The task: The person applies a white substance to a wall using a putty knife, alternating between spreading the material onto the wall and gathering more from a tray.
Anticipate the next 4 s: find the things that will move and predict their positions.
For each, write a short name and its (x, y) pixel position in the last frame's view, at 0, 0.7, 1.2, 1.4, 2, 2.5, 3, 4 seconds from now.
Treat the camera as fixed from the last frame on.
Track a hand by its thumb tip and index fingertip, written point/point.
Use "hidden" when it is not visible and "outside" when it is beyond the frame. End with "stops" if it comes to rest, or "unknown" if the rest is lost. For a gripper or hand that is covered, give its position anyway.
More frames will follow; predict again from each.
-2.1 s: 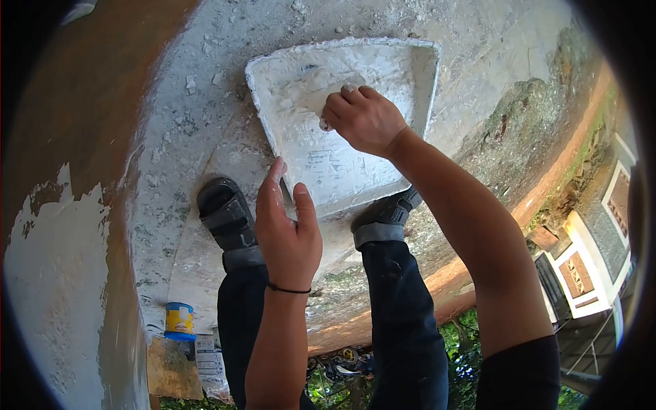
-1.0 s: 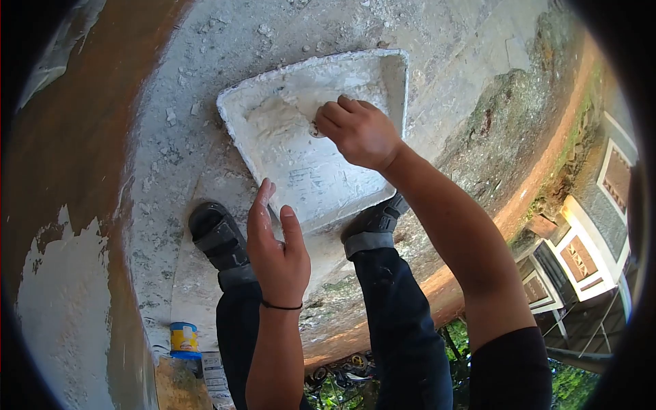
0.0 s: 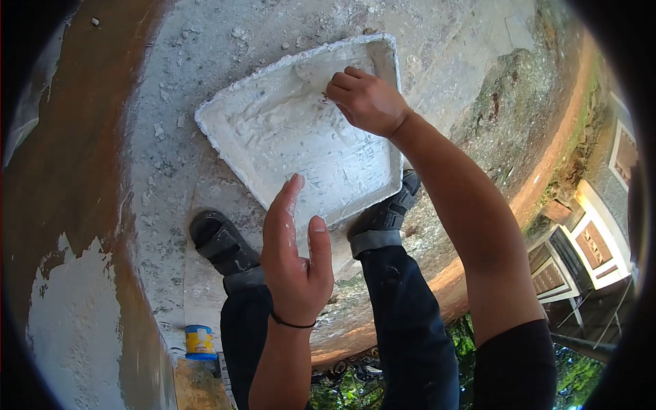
plaster-coated red putty knife: (324, 78) (334, 80) (249, 120) (314, 105) (291, 123) (357, 121) (303, 127) (286, 122)
left hand: (313, 220)/(296, 178) (286, 214)/(268, 179) (300, 224)/(284, 193) (293, 227)/(276, 195) (296, 229)/(280, 198) (297, 230)/(284, 197) (280, 230)/(263, 198) (283, 230)/(269, 196)
right hand: (341, 100)/(332, 95) (351, 101)/(346, 94) (269, 142)/(267, 134) (330, 123)/(330, 110) (291, 145)/(295, 133) (350, 143)/(358, 131) (305, 155)/(307, 151) (298, 134)/(300, 135)

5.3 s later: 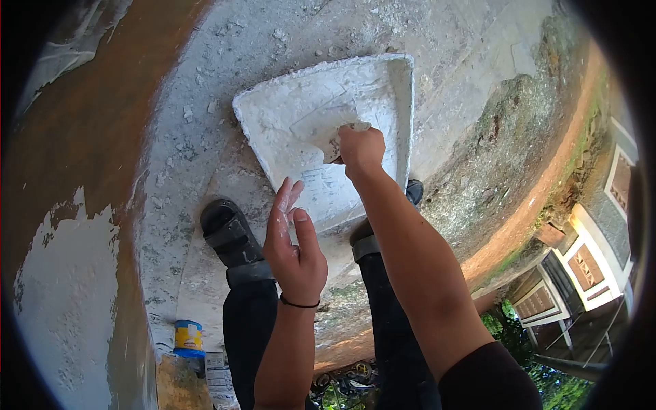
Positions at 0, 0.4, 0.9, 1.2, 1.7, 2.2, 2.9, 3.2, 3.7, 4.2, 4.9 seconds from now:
plaster-coated red putty knife: (328, 129) (311, 120) (309, 116) (328, 116) (319, 126) (325, 128) (303, 119) (319, 124) (334, 124) (341, 139) (345, 114)
right hand: (342, 129)/(346, 133) (330, 118)/(336, 125) (325, 118)/(328, 126) (339, 116)/(335, 121) (328, 125)/(323, 134) (337, 125)/(335, 128) (315, 118)/(315, 128) (335, 127)/(338, 133) (349, 127)/(343, 131) (357, 137)/(351, 134) (354, 135)/(358, 133)

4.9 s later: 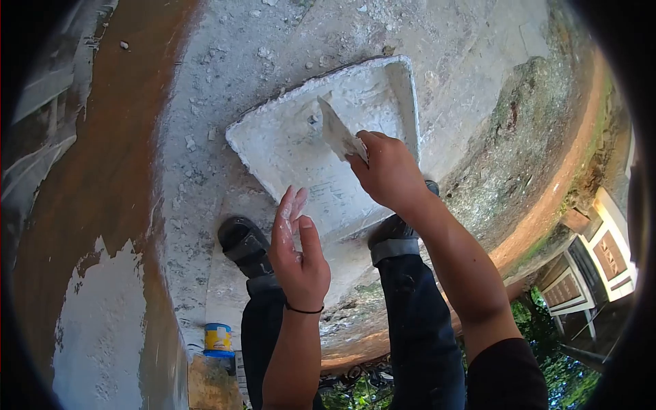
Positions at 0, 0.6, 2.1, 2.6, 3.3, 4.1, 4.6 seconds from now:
plaster-coated red putty knife: (339, 133) (307, 149) hidden hidden (70, 393) hidden (47, 283)
left hand: (304, 219)/(291, 188) (271, 251)/(256, 222) unknown
right hand: (350, 155)/(356, 151) (298, 186)/(303, 175) unknown

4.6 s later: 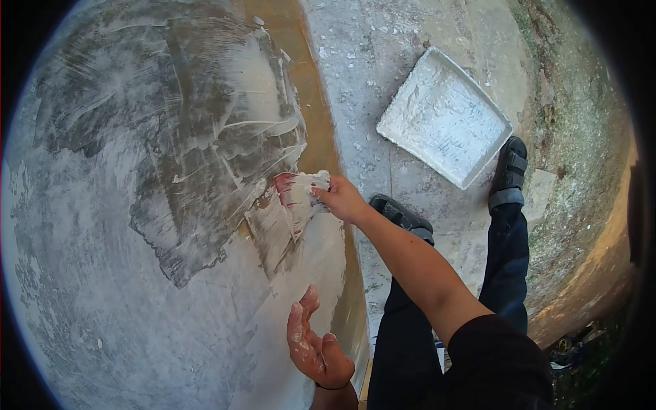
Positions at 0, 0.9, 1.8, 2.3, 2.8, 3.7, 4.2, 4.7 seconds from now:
plaster-coated red putty knife: (300, 199) (275, 253) (280, 200) (307, 186) (306, 154) (327, 155) (203, 168) (278, 159)
left hand: (325, 338)/(292, 300) (264, 339)/(227, 300) (284, 331)/(250, 293) (324, 301)/(295, 263) (318, 317)/(288, 279) (317, 330)/(288, 288) (315, 359)/(277, 319) (290, 362)/(215, 304)
right hand: (310, 189)/(304, 188) (296, 259)/(294, 249) (280, 228)/(288, 225) (318, 178)/(312, 176) (305, 173)/(310, 173) (337, 147)/(336, 149) (212, 204)/(229, 204) (293, 146)/(285, 146)

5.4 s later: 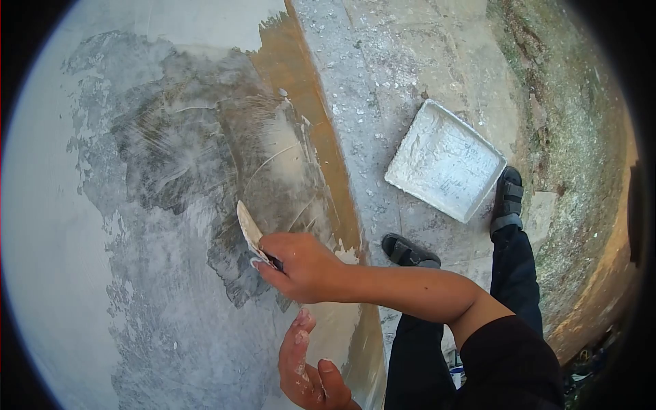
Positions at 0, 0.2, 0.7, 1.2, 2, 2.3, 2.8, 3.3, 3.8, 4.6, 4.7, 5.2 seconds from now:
plaster-coated red putty knife: (251, 232) (259, 276) (347, 203) (276, 267) (331, 208) (262, 239) (437, 239) (442, 156) (426, 162) (432, 159) (421, 172) (298, 237)
left hand: (324, 361)/(292, 328) (336, 366)/(298, 331) (341, 351)/(314, 321) (335, 387)/(307, 362) (337, 360)/(317, 335) (326, 388)/(301, 363) (466, 346)/(450, 315) (423, 197)/(416, 181) (395, 198)/(386, 186) (394, 205)/(384, 191) (389, 223)/(377, 208) (370, 371)/(361, 352)
right hand: (260, 263)/(272, 257) (283, 285)/(285, 278) (348, 204)/(352, 203) (278, 288)/(290, 287) (326, 211)/(337, 214) (254, 261)/(271, 264) (445, 240)/(444, 242) (449, 156)/(453, 162) (432, 162)/(431, 167) (442, 161)/(440, 166) (436, 169)/(434, 175) (308, 256)/(311, 250)

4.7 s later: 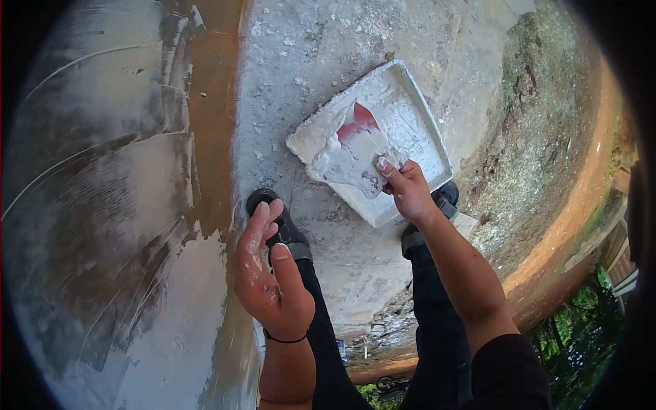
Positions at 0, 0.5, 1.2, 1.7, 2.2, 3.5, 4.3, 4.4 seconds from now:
plaster-coated red putty knife: (355, 154) (76, 266) (69, 306) (73, 268) (100, 339) (67, 327) (105, 283) (120, 275)
left hand: (277, 247)/(259, 207) outside unknown
right hand: (381, 157)/(373, 165) (100, 310)/(101, 300) (104, 369)/(87, 347) (87, 327)/(81, 304) (131, 362)/(133, 353) (77, 328)/(72, 301) (110, 274)/(119, 255) (128, 268)/(136, 251)

